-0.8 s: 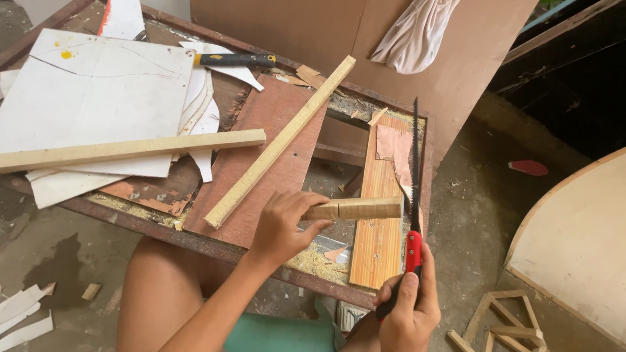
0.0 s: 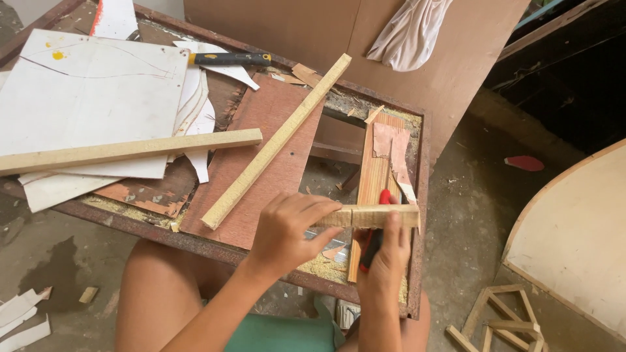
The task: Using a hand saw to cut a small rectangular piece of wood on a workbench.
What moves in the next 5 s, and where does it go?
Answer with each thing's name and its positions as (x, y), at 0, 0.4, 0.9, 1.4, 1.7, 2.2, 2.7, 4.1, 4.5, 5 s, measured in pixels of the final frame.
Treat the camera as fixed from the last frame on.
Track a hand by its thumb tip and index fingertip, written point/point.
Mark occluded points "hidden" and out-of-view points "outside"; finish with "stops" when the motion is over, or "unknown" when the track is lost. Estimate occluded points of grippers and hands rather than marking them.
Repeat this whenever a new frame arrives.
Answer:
hand saw with red and black handle: (386, 191) (374, 179) (359, 193) (366, 195) (404, 203) (349, 210) (333, 210) (334, 208) (333, 200) (340, 200)
short wooden block with saw cut: (364, 216) (344, 203) (352, 226) (355, 238) (335, 200) (335, 194) stops
left hand: (341, 228)/(340, 208) (325, 191)/(313, 214) (334, 206)/(319, 226) (335, 213)/(326, 225) (319, 187)/(310, 192) (328, 198)/(317, 189) (330, 196)/(319, 184) (327, 197)/(318, 185) (326, 199)/(317, 185) (332, 192)/(319, 184)
right hand: (395, 215)/(391, 196) (381, 204)/(367, 202) (377, 212)/(348, 219) (372, 236)/(353, 234) (371, 230)/(403, 218) (345, 254)/(352, 230) (326, 253)/(341, 223) (328, 249)/(340, 218) (326, 239)/(339, 211) (331, 241)/(346, 212)

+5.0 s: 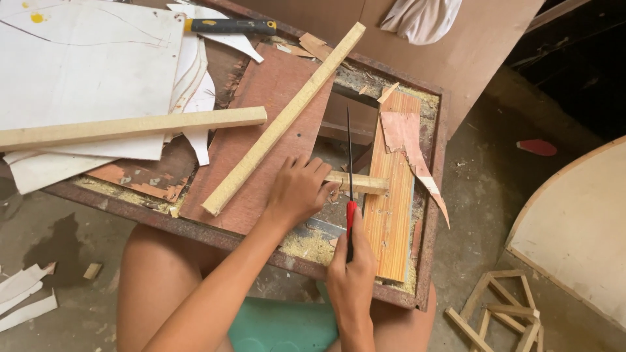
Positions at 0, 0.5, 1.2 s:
left hand: (341, 182)/(327, 173) (331, 163)/(320, 181) (328, 160)/(318, 182)

